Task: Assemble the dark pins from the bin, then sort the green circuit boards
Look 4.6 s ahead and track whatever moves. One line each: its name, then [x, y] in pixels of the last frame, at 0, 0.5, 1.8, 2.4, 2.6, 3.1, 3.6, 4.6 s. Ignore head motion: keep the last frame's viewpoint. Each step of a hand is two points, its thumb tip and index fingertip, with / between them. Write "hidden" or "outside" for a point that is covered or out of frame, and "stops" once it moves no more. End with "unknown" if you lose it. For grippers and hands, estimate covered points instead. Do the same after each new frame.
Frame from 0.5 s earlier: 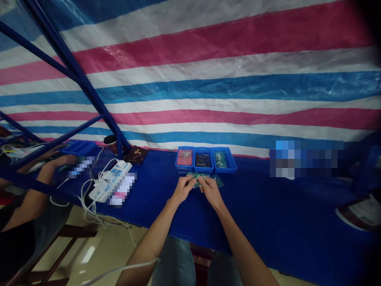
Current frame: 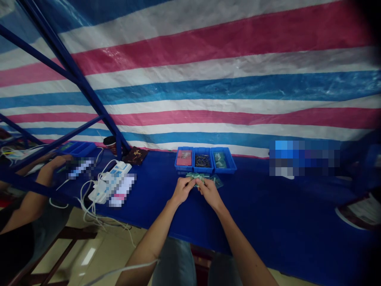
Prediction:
left hand: [196, 180]/[193, 190] [195, 180]/[193, 189] [196, 180]/[194, 190] [195, 178]/[191, 191] [194, 178]/[191, 191] [196, 180]/[194, 189] [194, 178]/[193, 187] [195, 178]/[197, 175]
right hand: [196, 179]/[199, 191] [196, 178]/[197, 192] [198, 177]/[200, 189] [196, 177]/[199, 192] [197, 177]/[198, 191] [198, 177]/[200, 190] [196, 178]/[199, 188] [204, 173]/[199, 183]

